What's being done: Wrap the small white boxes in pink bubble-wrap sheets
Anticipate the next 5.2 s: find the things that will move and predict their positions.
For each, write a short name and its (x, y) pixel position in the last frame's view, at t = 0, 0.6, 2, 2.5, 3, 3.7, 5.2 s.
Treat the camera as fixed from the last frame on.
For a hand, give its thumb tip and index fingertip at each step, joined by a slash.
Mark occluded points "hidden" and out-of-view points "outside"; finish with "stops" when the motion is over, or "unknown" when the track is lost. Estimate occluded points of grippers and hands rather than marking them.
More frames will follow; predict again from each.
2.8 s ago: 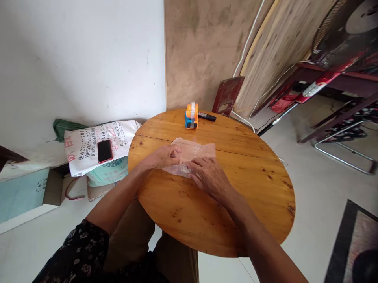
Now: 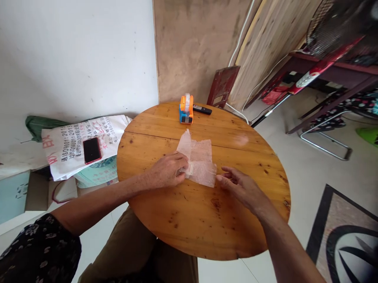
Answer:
pink bubble-wrap sheet: (197, 160) (196, 158) (187, 150) (189, 154) (189, 155) (191, 159) (191, 157)
left hand: (181, 171)/(185, 171) (183, 171)/(185, 172) (184, 165)/(184, 163) (187, 167)/(185, 167) (186, 169)/(186, 166) stops
right hand: (218, 173)/(219, 168) (202, 168)/(209, 152) (189, 169)/(186, 149) (200, 160)/(194, 145) (198, 146)/(190, 147) (191, 147)/(186, 148) (192, 142)/(195, 137)

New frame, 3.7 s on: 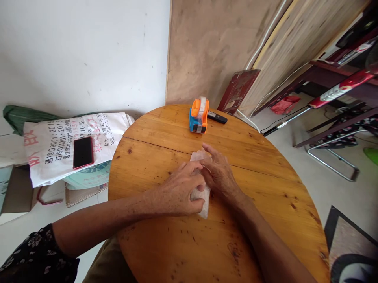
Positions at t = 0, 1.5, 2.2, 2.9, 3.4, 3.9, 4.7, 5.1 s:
pink bubble-wrap sheet: (201, 182) (202, 181) (202, 181) (202, 181) (202, 178) (204, 181) (201, 210) (194, 210)
left hand: (198, 199)/(200, 193) (197, 198)/(199, 194) (196, 197)/(199, 193) (198, 197)/(198, 194) (197, 198)/(198, 193) (196, 196)/(195, 192) (195, 196)/(195, 190) (190, 198)/(192, 195)
right hand: (201, 166)/(195, 165) (204, 160)/(206, 152) (209, 157)/(214, 152) (202, 162)/(207, 164) (206, 159)/(210, 161) (209, 171)/(211, 171) (208, 213)/(199, 211) (204, 213)/(193, 211)

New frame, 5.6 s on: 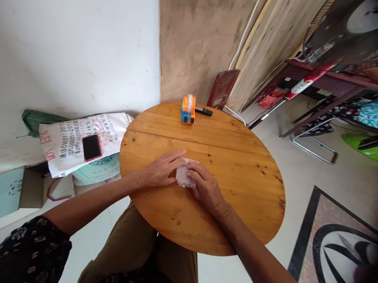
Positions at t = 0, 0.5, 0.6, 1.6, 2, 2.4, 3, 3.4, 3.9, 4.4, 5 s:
pink bubble-wrap sheet: (185, 175) (191, 161) (192, 160) (192, 160) (191, 160) (188, 161) (185, 160) stops
small white box: (185, 177) (190, 167) (191, 165) (191, 163) (190, 163) (188, 162) (185, 161) (186, 161) (185, 160) stops
left hand: (178, 176)/(187, 166) (189, 157)/(186, 161) (191, 154)/(188, 158) (195, 163)/(196, 156) (193, 163)/(193, 156) (192, 159)/(190, 156) (188, 156)/(190, 155) (186, 156)/(190, 153) (187, 155)/(190, 154) stops
right hand: (193, 178)/(184, 175) (193, 155)/(195, 155) (193, 154)/(194, 153) (197, 147)/(196, 153) (197, 147)/(195, 153) (196, 150)/(193, 153) (193, 155)/(187, 153) (193, 154)/(188, 154) (193, 156)/(189, 156) (192, 159)/(188, 157) (194, 160)/(188, 156)

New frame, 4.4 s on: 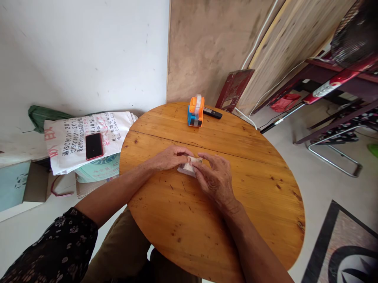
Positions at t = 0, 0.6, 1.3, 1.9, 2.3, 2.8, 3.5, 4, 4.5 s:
left hand: (191, 160)/(194, 161) (191, 159)/(196, 159) (191, 160)/(195, 160) (188, 151)/(191, 148) (189, 156)/(192, 153) (190, 159)/(193, 156) (191, 163)/(195, 158) (190, 165)/(195, 158) (191, 164)/(193, 162)
right hand: (197, 167)/(193, 164) (199, 168)/(193, 164) (197, 171)/(196, 154) (204, 169)/(201, 157) (197, 171)/(194, 167) (196, 168)/(191, 168) (205, 160)/(202, 162) (207, 157)/(205, 161) (203, 160)/(200, 164)

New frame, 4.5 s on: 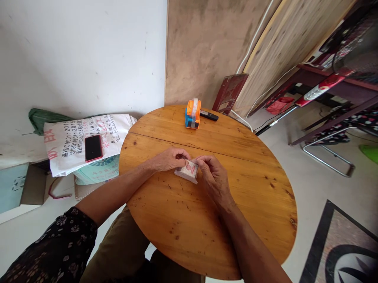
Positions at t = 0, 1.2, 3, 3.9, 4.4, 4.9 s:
pink bubble-wrap sheet: (188, 170) (188, 169) (195, 174) (197, 177) (195, 168) (191, 168)
small white box: (189, 169) (190, 168) (193, 178) hidden hidden hidden
left hand: (188, 164)/(190, 162) (187, 163)/(189, 162) (192, 185)/(200, 154) (195, 172)/(197, 174) (191, 165)/(194, 162) (193, 171)/(198, 150)
right hand: (199, 160)/(197, 164) (194, 175)/(194, 155) (216, 157)/(214, 159) (228, 149)/(226, 153) (209, 158)/(215, 148) (199, 161)/(200, 157)

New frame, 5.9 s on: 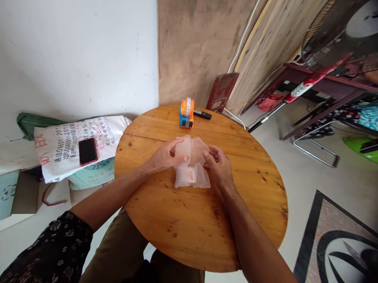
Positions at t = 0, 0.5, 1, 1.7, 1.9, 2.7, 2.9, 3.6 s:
left hand: (187, 158)/(184, 140) (185, 172)/(189, 143) (185, 164)/(181, 154) (180, 157)/(178, 158) (181, 158)/(179, 158) (170, 146)/(168, 144) (168, 143)/(168, 134) (172, 186)/(188, 176)
right hand: (204, 152)/(207, 148) (203, 153)/(203, 155) (202, 156)/(200, 159) (204, 157)/(200, 147) (204, 158)/(196, 152) (208, 157)/(206, 148) stops

